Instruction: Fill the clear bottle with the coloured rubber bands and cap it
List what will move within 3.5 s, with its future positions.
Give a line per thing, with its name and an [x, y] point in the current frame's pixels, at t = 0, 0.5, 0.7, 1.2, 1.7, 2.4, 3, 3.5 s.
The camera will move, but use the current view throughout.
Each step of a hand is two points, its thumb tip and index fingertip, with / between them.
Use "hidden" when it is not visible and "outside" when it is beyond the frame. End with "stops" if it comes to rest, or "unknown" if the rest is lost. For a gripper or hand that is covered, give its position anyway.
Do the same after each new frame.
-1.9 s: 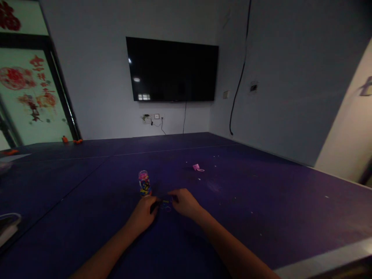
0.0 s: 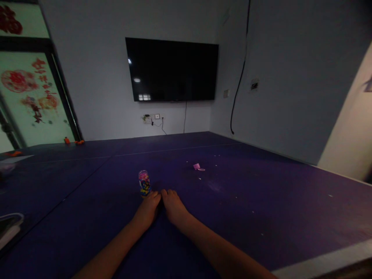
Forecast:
bunch of coloured rubber bands: [163, 200] [162, 199] [162, 198] [161, 198] [161, 200] [159, 199] [142, 168] [142, 172]
left hand: [156, 204]/[163, 204] [159, 197]/[162, 196] [163, 199]/[161, 196] [163, 199]/[160, 195] [162, 199]/[160, 196] [159, 196]/[158, 194] [144, 165]/[143, 163] [142, 170]/[144, 169]
right hand: [169, 205]/[161, 199] [169, 197]/[162, 191] [165, 196]/[158, 190] [164, 198]/[160, 193] [163, 198]/[159, 191] [168, 193]/[161, 187] [170, 193]/[163, 187] [169, 195]/[161, 190]

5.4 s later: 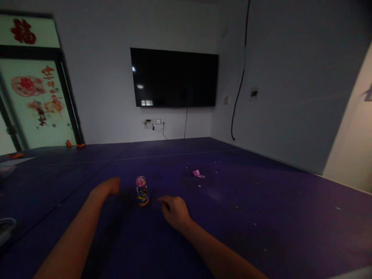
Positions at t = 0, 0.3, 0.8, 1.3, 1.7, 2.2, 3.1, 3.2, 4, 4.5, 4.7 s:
left hand: [122, 191]/[121, 190] [135, 172]/[134, 174] [138, 177]/[139, 179] [140, 174]/[142, 174] [146, 173]/[143, 182] [150, 170]/[142, 186] [152, 173]/[141, 184] [151, 171]/[141, 182] [151, 167]/[146, 172] [155, 169]/[151, 159] [155, 171]/[153, 160]

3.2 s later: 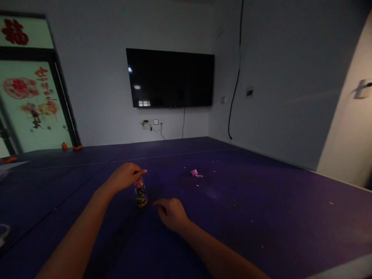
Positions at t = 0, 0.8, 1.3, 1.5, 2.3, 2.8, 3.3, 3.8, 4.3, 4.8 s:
left hand: [149, 172]/[139, 183] [149, 167]/[144, 173] [153, 170]/[149, 159] [153, 172]/[151, 160] [154, 175]/[151, 165] [149, 168]/[147, 157] [146, 163]/[146, 154] [147, 166]/[147, 156] [146, 164]/[147, 155] [145, 163]/[145, 153]

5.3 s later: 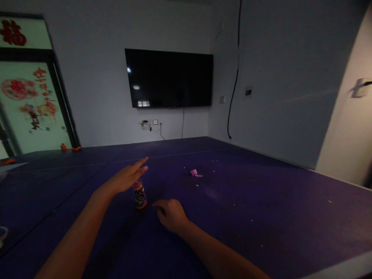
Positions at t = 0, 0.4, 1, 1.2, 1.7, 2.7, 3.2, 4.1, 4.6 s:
clear bottle with colourful label: [140, 195] [140, 195] [140, 195] [140, 195] [140, 195] [158, 183] [162, 199] [166, 207] [164, 205]
pink cap with loop: [194, 172] [194, 172] [194, 172] [194, 172] [194, 172] [187, 171] [182, 184] [177, 197] [175, 196]
left hand: [147, 168]/[148, 159] [148, 170]/[148, 160] [146, 167]/[147, 158] [148, 170]/[148, 160] [143, 178]/[136, 157] [159, 173]/[159, 172] [167, 199]/[163, 194] [173, 213]/[168, 198] [171, 211]/[166, 197]
right hand: [159, 211]/[151, 206] [159, 211]/[151, 207] [159, 211]/[151, 207] [159, 211]/[151, 206] [167, 198]/[160, 194] [186, 172]/[187, 164] [181, 188]/[180, 177] [177, 199]/[177, 200] [176, 200]/[174, 193]

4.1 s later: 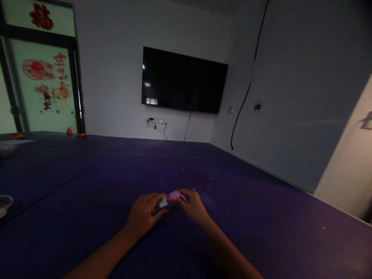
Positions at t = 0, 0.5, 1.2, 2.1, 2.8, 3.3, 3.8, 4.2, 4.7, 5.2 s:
clear bottle with colourful label: [162, 204] [160, 202] [162, 202] [163, 202] [161, 201] [165, 207] [163, 206] [167, 202] [239, 190] [240, 190]
pink cap with loop: [174, 196] [173, 195] [173, 197] [174, 197] [171, 196] [176, 205] [175, 199] [177, 193] [243, 179] [243, 179]
right hand: [173, 198]/[172, 200] [172, 199]/[171, 192] [175, 192]/[172, 196] [175, 192]/[173, 196] [171, 197]/[170, 188] [173, 193]/[171, 202] [167, 200]/[169, 200] [165, 204]/[168, 193] [234, 184]/[237, 185] unknown

